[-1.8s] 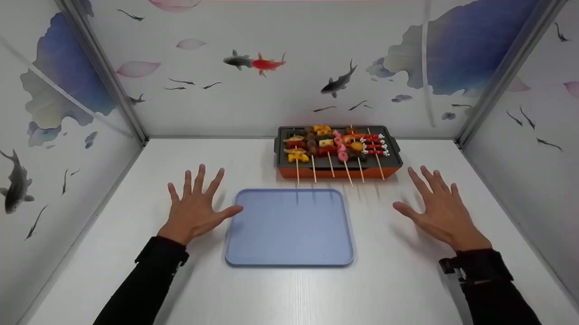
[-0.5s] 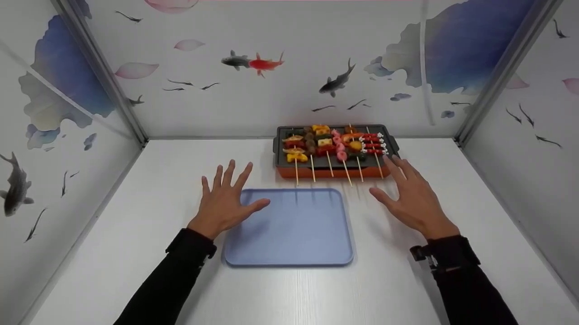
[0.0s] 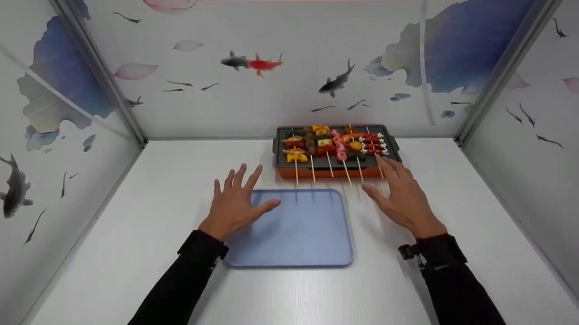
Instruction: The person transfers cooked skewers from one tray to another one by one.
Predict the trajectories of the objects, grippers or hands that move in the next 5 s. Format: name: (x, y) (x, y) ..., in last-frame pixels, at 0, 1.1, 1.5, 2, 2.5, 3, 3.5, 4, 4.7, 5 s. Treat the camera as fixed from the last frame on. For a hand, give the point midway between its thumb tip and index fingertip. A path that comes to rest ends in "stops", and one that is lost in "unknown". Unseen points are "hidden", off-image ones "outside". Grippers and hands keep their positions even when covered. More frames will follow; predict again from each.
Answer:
right hand: (374, 173) (385, 166) (383, 169) stops

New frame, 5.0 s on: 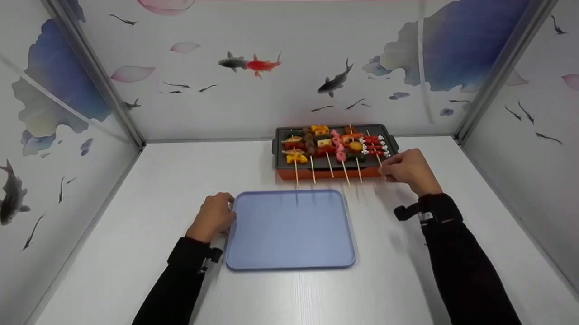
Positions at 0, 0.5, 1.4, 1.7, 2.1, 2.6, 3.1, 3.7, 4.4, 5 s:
skewer of red sausages with white ends: (374, 145) (378, 145) (371, 146) (362, 149) (346, 152) (322, 162) (305, 170) (288, 181) (269, 203) (261, 213)
right hand: (383, 170) (386, 171) (379, 179) (371, 184) (356, 189) (335, 201) (321, 210) (304, 223) (286, 241) (276, 249)

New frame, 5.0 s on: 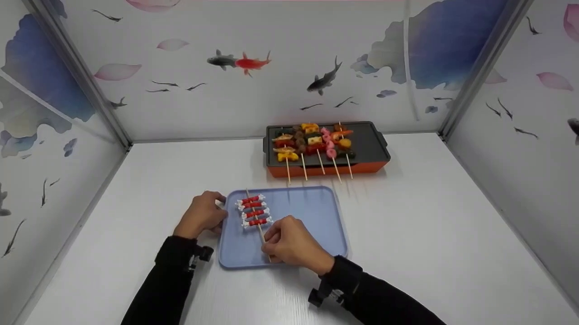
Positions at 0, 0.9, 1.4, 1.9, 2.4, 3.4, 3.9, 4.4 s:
skewer of red sausages with white ends: (253, 211) (246, 218) stops
right hand: (269, 246) (252, 255) (247, 256) (259, 239) (270, 220) (303, 178) (325, 166) (342, 160)

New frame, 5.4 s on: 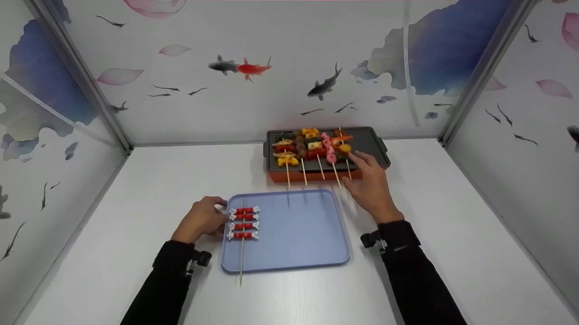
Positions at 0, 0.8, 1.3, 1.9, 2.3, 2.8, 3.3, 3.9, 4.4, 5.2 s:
right hand: (350, 168) (351, 172) (355, 174) stops

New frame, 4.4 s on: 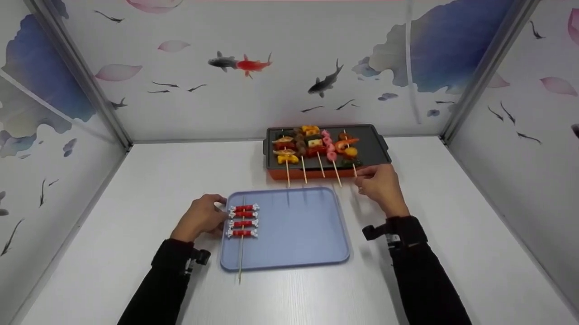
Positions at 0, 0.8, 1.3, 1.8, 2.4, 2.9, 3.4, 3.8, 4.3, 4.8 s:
skewer with shrimp, mushroom, yellow ball and green vegetable: (348, 148) (352, 142) (343, 142) (329, 145) (308, 152) (293, 163) (280, 176) (270, 188) (267, 207) (266, 215)
right hand: (359, 178) (359, 175) (352, 177) (339, 182) (322, 192) (308, 204) (296, 218) (287, 230) (286, 245) (278, 256)

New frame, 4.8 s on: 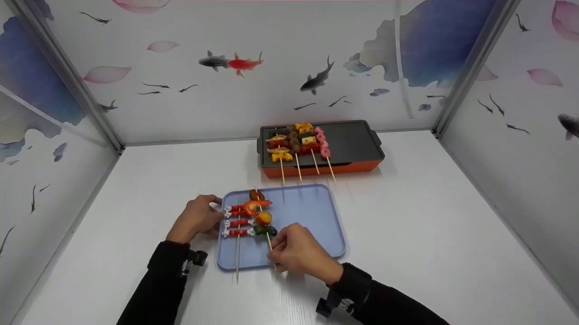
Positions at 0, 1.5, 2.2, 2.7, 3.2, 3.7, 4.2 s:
right hand: (275, 254) (269, 253) (279, 227) (289, 207) (299, 194) (316, 180) (327, 172)

